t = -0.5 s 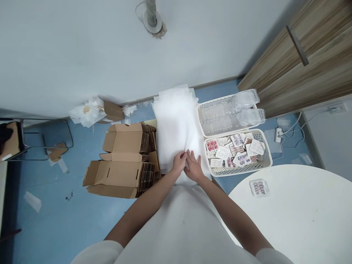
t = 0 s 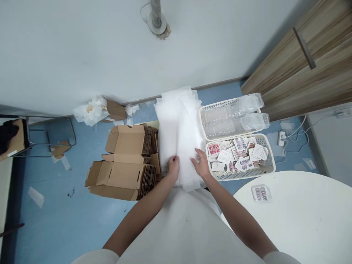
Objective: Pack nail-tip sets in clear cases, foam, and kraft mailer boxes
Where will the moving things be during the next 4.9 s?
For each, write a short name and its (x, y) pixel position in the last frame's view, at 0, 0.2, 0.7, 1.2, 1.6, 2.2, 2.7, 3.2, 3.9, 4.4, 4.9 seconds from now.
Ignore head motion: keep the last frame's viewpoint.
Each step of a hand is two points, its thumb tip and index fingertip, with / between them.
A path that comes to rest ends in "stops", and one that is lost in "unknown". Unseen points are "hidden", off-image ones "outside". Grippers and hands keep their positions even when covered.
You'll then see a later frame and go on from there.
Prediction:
white foam sheet: (182, 143) (180, 142) (177, 149) (194, 186) (221, 218) outside outside outside (268, 258) (262, 255) (262, 255)
left hand: (178, 158)/(179, 159) (179, 158)/(180, 159) (185, 167)/(185, 162) (189, 193)/(185, 177) (207, 206)/(199, 178) outside/(281, 263) (257, 254)/(275, 253) (256, 251)/(272, 254) (238, 258)/(250, 257) (241, 262)/(250, 258) (255, 215)/(255, 205)
right hand: (192, 158)/(195, 149) (193, 158)/(195, 148) (193, 167)/(194, 156) (213, 214)/(211, 202) outside outside outside outside outside outside (256, 248)/(265, 242)

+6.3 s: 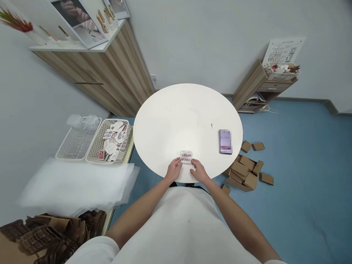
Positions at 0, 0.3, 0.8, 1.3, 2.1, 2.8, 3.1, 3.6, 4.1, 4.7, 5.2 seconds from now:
white foam sheet: (184, 147) (184, 147) (183, 148) (183, 147) (182, 143) (183, 142) (181, 146) (179, 145) (178, 148) stops
clear case of nail tips: (186, 157) (184, 155) (183, 155) (183, 155) (183, 155) (181, 156) (179, 157) (178, 159) (176, 161) (177, 158) hidden
left hand: (181, 163)/(182, 159) (181, 163)/(180, 157) (176, 169)/(178, 163) (170, 168)/(173, 167) (172, 157)/(173, 153) (178, 164)/(181, 158) (174, 172)/(177, 166) (176, 165)/(176, 164) (171, 161)/(172, 160) (166, 157)/(165, 154) (173, 166)/(176, 156)
right hand: (192, 169)/(190, 160) (189, 168)/(188, 158) (186, 174)/(185, 169) (184, 170)/(185, 167) (192, 159)/(190, 156) (182, 165)/(183, 159) (179, 172)/(180, 169) (182, 165)/(181, 164) (183, 161)/(183, 159) (188, 155)/(188, 151) (181, 166)/(178, 158)

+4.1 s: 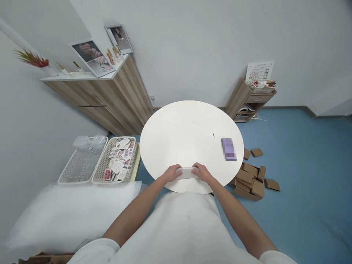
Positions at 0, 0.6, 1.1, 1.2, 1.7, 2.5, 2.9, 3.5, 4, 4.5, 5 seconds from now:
white foam sheet: (186, 159) (185, 160) (184, 158) (184, 159) (183, 159) (184, 160) (186, 160) (189, 163) (186, 162) (182, 165) (180, 168)
left hand: (182, 172)/(182, 172) (175, 170)/(173, 167) (184, 178)/(185, 167) (183, 178)/(184, 168) (178, 166)/(178, 166) (172, 162)/(173, 159) (185, 173)/(188, 166) (191, 179)/(194, 169) (190, 179)/(193, 169) (179, 175)/(171, 169) (175, 173)/(172, 176)
right hand: (193, 171)/(192, 170) (197, 165)/(196, 161) (191, 177)/(187, 169) (191, 178)/(188, 169) (191, 165)/(191, 165) (200, 166)/(202, 158) (195, 165)/(199, 159) (200, 166)/(201, 167) (195, 167)/(192, 166) (188, 175)/(188, 165) (186, 178)/(186, 168)

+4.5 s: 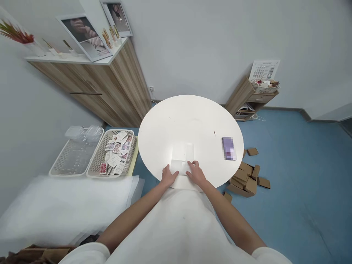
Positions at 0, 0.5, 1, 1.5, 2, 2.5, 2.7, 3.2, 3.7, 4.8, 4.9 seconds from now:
white foam sheet: (181, 162) (180, 165) (184, 163) (183, 163) (183, 161) (185, 167) (185, 166) (185, 162) (184, 163) (155, 149) (153, 147)
left hand: (178, 172)/(170, 166) (174, 170)/(171, 173) (185, 171)/(185, 176) (185, 168)/(187, 174) (183, 177)/(186, 168) (183, 175)/(185, 171) (184, 174)/(184, 169) (181, 165)/(179, 166) (181, 164)/(177, 163) (151, 161)/(150, 150) (148, 159)/(147, 148)
right hand: (188, 173)/(188, 163) (186, 176)/(186, 165) (185, 176)/(184, 166) (184, 174)/(185, 166) (186, 179)/(187, 164) (187, 183)/(184, 173) (188, 174)/(188, 175) (189, 163)/(190, 161) (189, 182)/(187, 167) (155, 161)/(159, 150) (151, 159)/(157, 148)

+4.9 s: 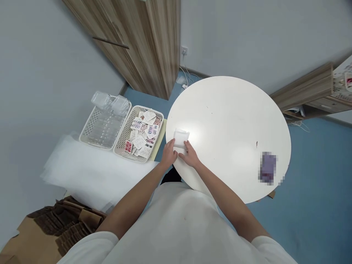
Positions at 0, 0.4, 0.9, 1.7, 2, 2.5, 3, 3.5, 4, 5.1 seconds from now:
kraft mailer box: hidden hidden hidden outside outside outside outside outside outside (177, 222)
left hand: (175, 151)/(176, 139) (173, 147)/(172, 133) (175, 163)/(163, 149) (123, 239)/(119, 224) outside outside outside outside outside (147, 242)/(142, 222)
right hand: (179, 154)/(185, 141) (175, 148)/(183, 135) (183, 168)/(183, 154) (144, 222)/(139, 214) (92, 262)/(89, 247) outside/(53, 263) outside outside/(61, 256) outside/(71, 253) (224, 208)/(213, 194)

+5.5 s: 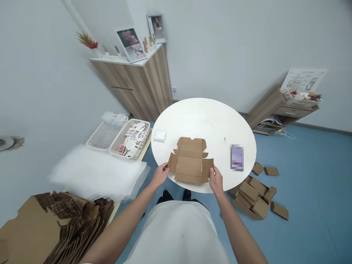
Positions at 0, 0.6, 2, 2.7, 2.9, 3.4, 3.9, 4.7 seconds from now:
kraft mailer box: (190, 161) (195, 155) (195, 150) (192, 157) (189, 162) (186, 162) (185, 164) (183, 165)
left hand: (169, 168)/(172, 164) (176, 159)/(178, 156) (184, 164)/(189, 154) (181, 171)/(188, 156) (179, 177)/(186, 158) (167, 166)/(169, 162) (173, 168)/(176, 162) (171, 166)/(172, 163)
right hand: (212, 168)/(209, 165) (211, 172)/(210, 165) (212, 149)/(209, 148) (192, 170)/(200, 155) (188, 182)/(195, 161) (189, 182)/(194, 160) unknown

